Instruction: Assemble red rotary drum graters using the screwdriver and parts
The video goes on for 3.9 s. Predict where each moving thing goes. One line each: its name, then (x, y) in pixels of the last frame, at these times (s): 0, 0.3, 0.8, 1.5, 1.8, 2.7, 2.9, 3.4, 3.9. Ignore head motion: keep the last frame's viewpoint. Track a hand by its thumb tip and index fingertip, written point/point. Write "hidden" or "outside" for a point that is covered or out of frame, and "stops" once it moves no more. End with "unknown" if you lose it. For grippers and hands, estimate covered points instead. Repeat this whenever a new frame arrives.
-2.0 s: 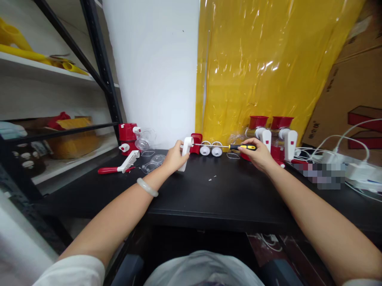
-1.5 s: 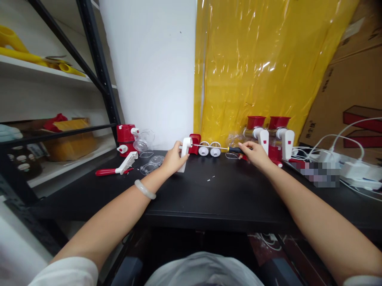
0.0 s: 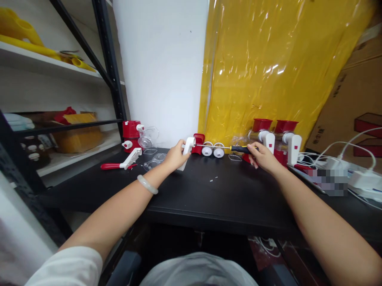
right hand: (247, 146)/(250, 151) (246, 148)/(248, 143) (246, 144)/(250, 152) (247, 145)/(250, 146) (247, 147)/(248, 145) (244, 145)/(247, 150) (247, 146)/(249, 141) (244, 148)/(248, 150) (242, 149)/(246, 154)

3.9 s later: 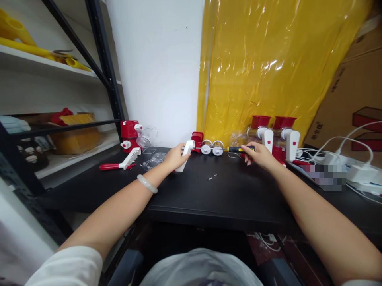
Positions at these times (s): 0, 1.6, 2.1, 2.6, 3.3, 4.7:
black and yellow screwdriver: (232, 149) hidden (250, 154) (250, 152) (246, 150) (244, 150)
white crank handle with red grip: (186, 155) (190, 157) (191, 162) (192, 163) stops
small silver screw: (215, 175) (215, 175) (215, 175) (213, 171) (207, 165) (205, 165)
left hand: (189, 155)/(188, 146) (192, 160)/(196, 152) (194, 165)/(196, 157) (195, 167)/(197, 154) (207, 168)/(204, 169) (206, 167)/(203, 170)

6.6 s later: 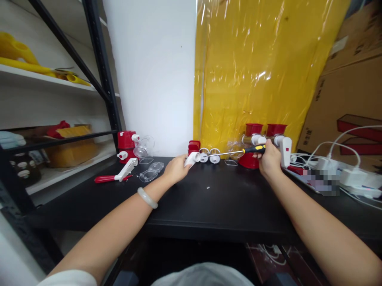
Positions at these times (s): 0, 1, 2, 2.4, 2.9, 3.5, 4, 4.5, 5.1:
white crank handle with red grip: (190, 161) (184, 156) stops
left hand: (190, 165)/(191, 158) (190, 159)/(183, 151) stops

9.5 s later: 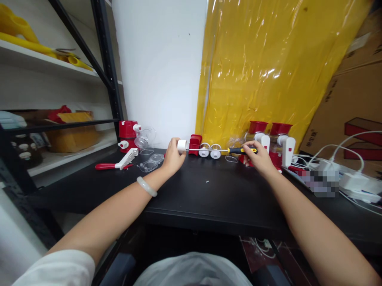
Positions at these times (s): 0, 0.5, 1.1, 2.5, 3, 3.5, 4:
right hand: (243, 147)/(245, 146) (244, 146)/(246, 147) (243, 148)/(248, 142) (246, 147)/(250, 141) (243, 149)/(247, 142) (241, 149)/(245, 143) (238, 154)/(243, 144)

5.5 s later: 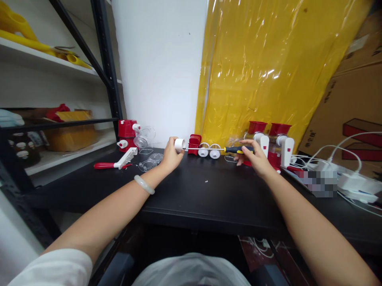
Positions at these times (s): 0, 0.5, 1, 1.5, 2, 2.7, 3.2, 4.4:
right hand: (241, 148)/(241, 146) (243, 146)/(245, 148) (241, 148)/(245, 153) (240, 149)/(244, 152) (240, 151)/(245, 146) (238, 152)/(242, 148) (240, 149)/(242, 153) (241, 150)/(243, 144)

